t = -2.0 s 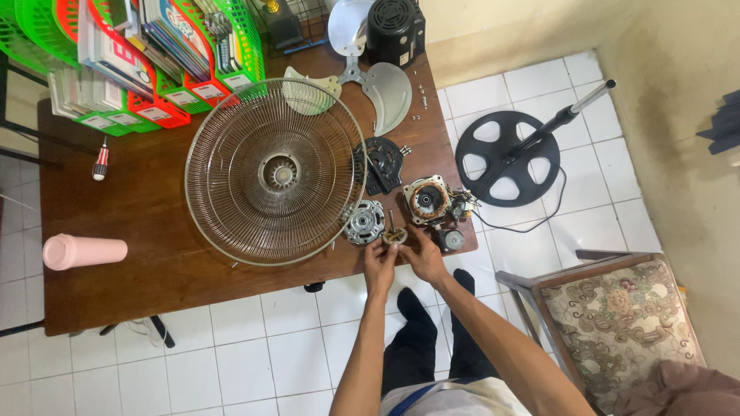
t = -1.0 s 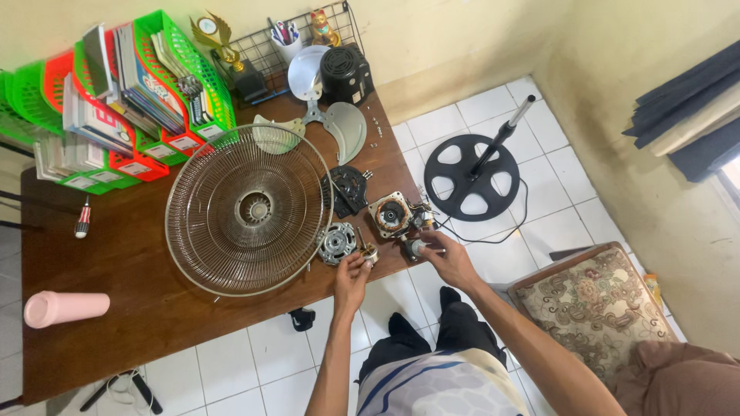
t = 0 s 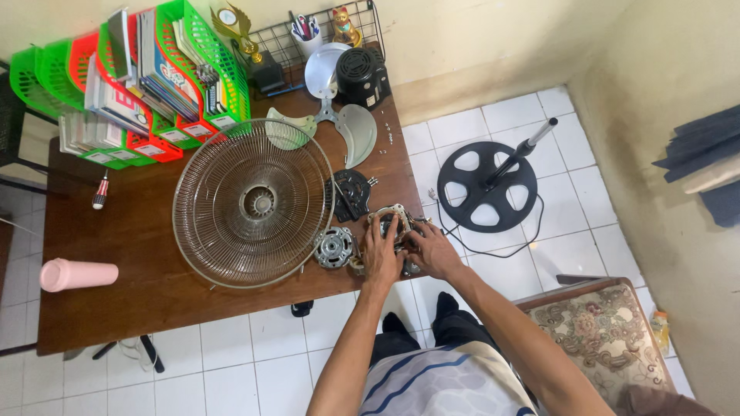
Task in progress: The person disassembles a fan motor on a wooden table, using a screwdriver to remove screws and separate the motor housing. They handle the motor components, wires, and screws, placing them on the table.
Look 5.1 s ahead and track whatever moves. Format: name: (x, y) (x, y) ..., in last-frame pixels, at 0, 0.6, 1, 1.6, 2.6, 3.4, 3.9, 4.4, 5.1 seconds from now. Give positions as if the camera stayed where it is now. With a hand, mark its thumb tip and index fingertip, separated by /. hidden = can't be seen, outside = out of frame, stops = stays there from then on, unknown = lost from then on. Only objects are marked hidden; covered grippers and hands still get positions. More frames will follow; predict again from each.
square stator with copper windings: (390, 224) (394, 228) (395, 230) (390, 230) (382, 229) (385, 230) (390, 230) (409, 217) (438, 203)
left hand: (404, 255)/(395, 216) (401, 252)/(396, 238) (396, 244)/(394, 238) (395, 253)/(378, 231) (396, 254)/(359, 230) (402, 251)/(372, 229) (404, 249)/(373, 228) (402, 251)/(377, 227) (399, 250)/(381, 233)
right hand: (409, 256)/(408, 233) (430, 240)/(436, 235) (432, 244)/(438, 241) (414, 244)/(417, 223) (396, 246)/(372, 205) (396, 246)/(370, 221) (403, 242)/(373, 212) (419, 234)/(395, 198) (434, 207)/(446, 182)

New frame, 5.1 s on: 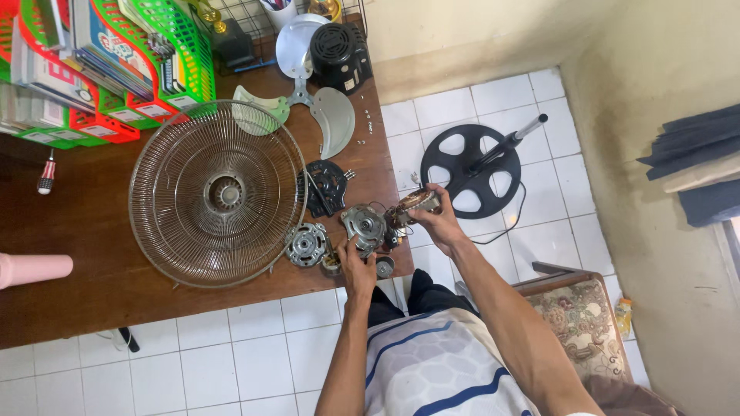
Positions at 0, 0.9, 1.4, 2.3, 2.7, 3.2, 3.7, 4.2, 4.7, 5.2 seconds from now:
square stator with copper windings: (419, 203) (407, 197) (395, 201) (415, 203) (416, 196) (399, 180) (386, 181) (383, 175) (377, 180) (385, 185)
silver motor housing with black neck bracket: (364, 226) (363, 221) (363, 221) (363, 221) (369, 216) (363, 219) (361, 215) (363, 210) (365, 215) (366, 221)
left hand: (375, 255)/(357, 236) (391, 209)/(385, 194) (374, 204)/(377, 195) (415, 222)/(400, 203) (399, 232)/(372, 205) (394, 240)/(372, 224) (390, 238)/(371, 228) (393, 238)/(377, 225) (378, 254)/(378, 228) (382, 251)/(377, 228)
right hand: (413, 214)/(427, 186) (396, 202)/(416, 178) (433, 197)/(419, 191) (412, 198)/(421, 183) (428, 207)/(419, 173) (416, 178)/(397, 158) (386, 165)/(379, 169) (376, 164)/(370, 156) (375, 169)/(369, 148) (390, 239)/(391, 212)

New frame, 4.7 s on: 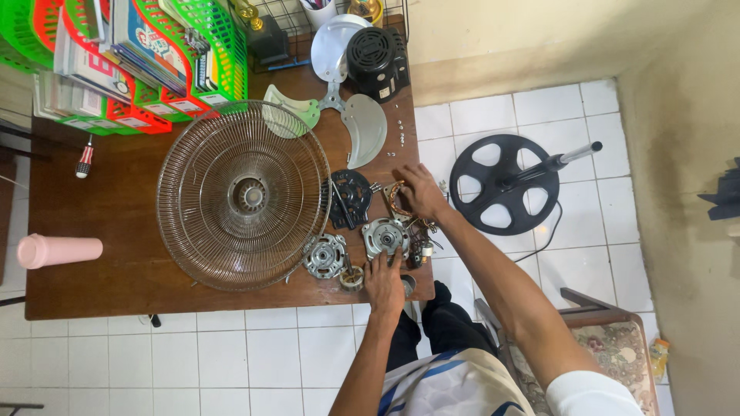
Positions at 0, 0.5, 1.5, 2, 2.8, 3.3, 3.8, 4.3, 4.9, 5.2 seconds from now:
silver motor housing with black neck bracket: (385, 239) (386, 245) (379, 261) (383, 262) (386, 260) (393, 261) (416, 249) (423, 244) (434, 233) (443, 230)
left hand: (395, 274)/(398, 247) (400, 271)/(397, 247) (402, 283)/(398, 262) (392, 284)/(383, 265) (372, 292)/(376, 280) (388, 272)/(387, 260) (429, 255)/(409, 236) (435, 260)/(420, 234) (413, 249)/(407, 236) (418, 245)/(407, 228)
right hand: (401, 187)/(396, 165) (409, 263)/(413, 235) (411, 280)/(407, 246) (392, 280)/(392, 263) (387, 283)/(387, 276) (417, 262)/(411, 260) (454, 246)/(443, 245) (435, 246)/(444, 234) (451, 242)/(447, 242) (467, 236)/(452, 242)

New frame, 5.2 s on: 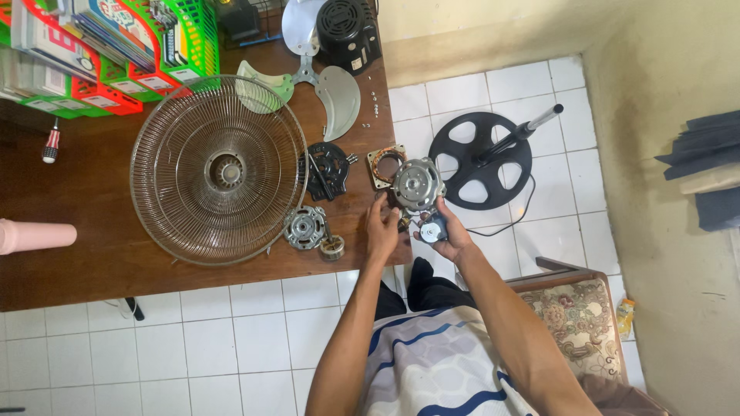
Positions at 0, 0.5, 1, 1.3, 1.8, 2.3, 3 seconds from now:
silver motor housing with black neck bracket: (416, 185) (416, 183) (414, 178) (413, 178) (383, 192) (368, 210) (368, 213)
left hand: (396, 210)/(384, 193) (415, 214)/(404, 185) (443, 231)/(430, 197) (403, 216)/(400, 198) (369, 210)/(369, 206) (367, 222)/(357, 213) (363, 225)/(353, 218)
right hand: (442, 197)/(428, 205) (443, 194)/(423, 203) (439, 191)/(416, 197) (439, 194)/(419, 201) (395, 208)/(405, 207) (368, 264)/(375, 214) (401, 242)/(407, 222)

